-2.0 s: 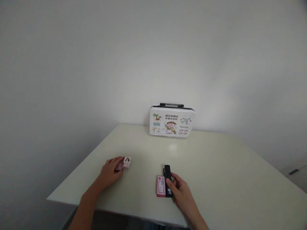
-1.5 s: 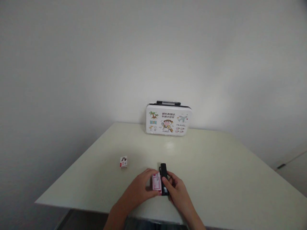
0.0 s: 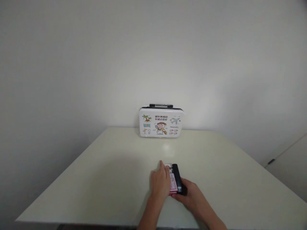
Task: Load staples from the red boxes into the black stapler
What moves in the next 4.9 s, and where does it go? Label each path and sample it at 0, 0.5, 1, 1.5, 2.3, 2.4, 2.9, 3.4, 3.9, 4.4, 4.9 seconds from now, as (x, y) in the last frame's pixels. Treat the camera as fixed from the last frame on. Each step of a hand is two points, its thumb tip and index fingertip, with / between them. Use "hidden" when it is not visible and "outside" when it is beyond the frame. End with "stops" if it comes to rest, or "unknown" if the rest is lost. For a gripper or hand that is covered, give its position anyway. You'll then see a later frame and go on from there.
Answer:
black stapler: (178, 179) (207, 173) stops
small white box with clip picture: (169, 169) (195, 163) stops
red box with white label: (173, 183) (202, 175) stops
red box with white label: (173, 192) (201, 182) stops
red box with staple picture: (173, 194) (201, 185) stops
left hand: (168, 167)/(163, 161) (183, 167)/(178, 157) (145, 188)/(145, 173) stops
right hand: (176, 195)/(173, 183) (212, 181)/(218, 166) (158, 188)/(161, 172) stops

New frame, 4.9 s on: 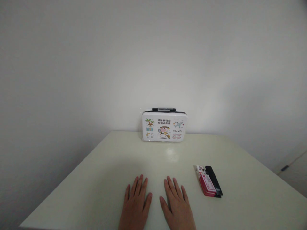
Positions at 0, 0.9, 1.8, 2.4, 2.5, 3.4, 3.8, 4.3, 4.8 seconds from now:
black stapler: (214, 181) (214, 181) (214, 181) (214, 181) (214, 181) (214, 181) (215, 182) (176, 182) (167, 185)
small white box with clip picture: (201, 169) (201, 169) (201, 169) (201, 169) (201, 169) (201, 169) (201, 169) (168, 172) (151, 172)
red box with white label: (209, 183) (209, 183) (209, 183) (209, 183) (209, 183) (209, 183) (209, 183) (169, 185) (139, 183)
red box with white label: (208, 190) (208, 190) (208, 190) (208, 190) (208, 190) (208, 190) (208, 190) (169, 195) (138, 192)
red box with staple picture: (208, 194) (208, 194) (208, 194) (208, 194) (208, 194) (208, 194) (208, 194) (169, 199) (145, 191)

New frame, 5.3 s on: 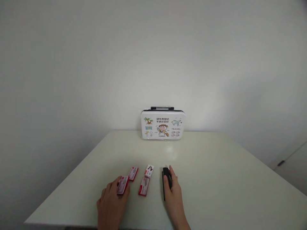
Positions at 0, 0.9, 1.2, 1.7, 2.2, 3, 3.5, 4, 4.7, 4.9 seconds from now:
black stapler: (166, 180) (160, 185) (166, 184) (174, 184) (174, 184) (174, 184) (174, 184) (173, 182) (163, 183) (163, 183)
red box with staple picture: (144, 187) (155, 202) (155, 201) (154, 203) (161, 198) (150, 201) (160, 198) (161, 198) (133, 195) (130, 194)
left hand: (126, 183)/(122, 176) (160, 211)/(159, 190) (156, 206)/(158, 189) (149, 211)/(150, 198) (151, 207)/(153, 191) (151, 205)/(151, 197) (153, 210)/(155, 195) (161, 207)/(160, 186) (135, 196)/(129, 189) (133, 190)/(126, 184)
right hand: (166, 177)/(170, 167) (160, 189)/(157, 176) (170, 176)/(169, 173) (186, 193)/(184, 196) (174, 191)/(176, 195) (154, 198)/(151, 200) (168, 199)/(168, 202) (184, 182)/(182, 177) (165, 187)/(164, 181) (167, 186)/(166, 181)

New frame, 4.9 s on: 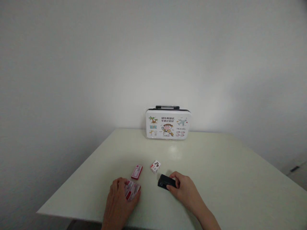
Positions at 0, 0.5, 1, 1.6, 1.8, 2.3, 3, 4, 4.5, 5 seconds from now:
black stapler: (167, 183) (163, 172) (153, 186) (128, 179) stops
small white box with clip picture: (155, 166) (155, 166) (147, 172) (124, 167) stops
red box with white label: (128, 188) (140, 184) (129, 181) (115, 177) (114, 182) stops
red box with white label: (137, 172) (142, 170) (140, 170) (118, 167) stops
red box with staple picture: (134, 192) (145, 184) (145, 186) (119, 181) (120, 183) stops
left hand: (137, 189)/(130, 181) (146, 183)/(143, 172) (145, 187)/(147, 173) (121, 176)/(121, 166) (154, 186)/(155, 174) (161, 190)/(163, 175) stops
right hand: (171, 187)/(170, 181) (160, 168)/(162, 166) (151, 183)/(151, 174) (148, 172)/(155, 164) (177, 187)/(178, 172) (178, 194)/(179, 178) (177, 194)/(179, 178) unknown

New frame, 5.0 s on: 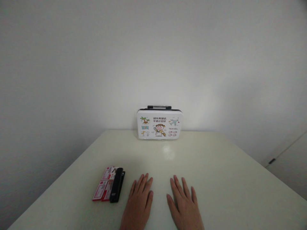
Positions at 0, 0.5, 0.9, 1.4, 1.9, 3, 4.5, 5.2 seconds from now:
black stapler: (118, 185) (118, 185) (118, 185) (118, 185) (118, 185) (142, 179) (166, 179) (166, 179)
red box with staple picture: (107, 190) (107, 190) (107, 190) (107, 190) (107, 190) (107, 190) (158, 204) (154, 201)

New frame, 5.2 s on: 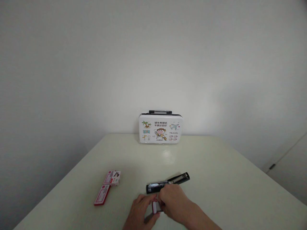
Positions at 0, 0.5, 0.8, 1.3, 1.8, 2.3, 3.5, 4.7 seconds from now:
black stapler: (168, 183) (168, 183) (168, 183) (169, 186) (168, 187) (168, 187) (161, 191) (161, 192)
red box with staple picture: (156, 206) (166, 203) (168, 208) (166, 209) (166, 209) (166, 209) (153, 199) (154, 209)
left hand: (156, 213)/(158, 197) (154, 210)/(155, 196) (157, 202)/(159, 198) (154, 197)/(155, 189) (154, 198)/(154, 191) (153, 198)/(154, 190) (152, 209)/(153, 183) (123, 176)/(126, 166)
right hand: (165, 203)/(162, 205) (179, 204)/(175, 198) (173, 219)/(169, 204) (160, 190)/(157, 192) (163, 189)/(162, 192) (178, 184)/(175, 179) (160, 190)/(160, 183) (161, 191)/(161, 185)

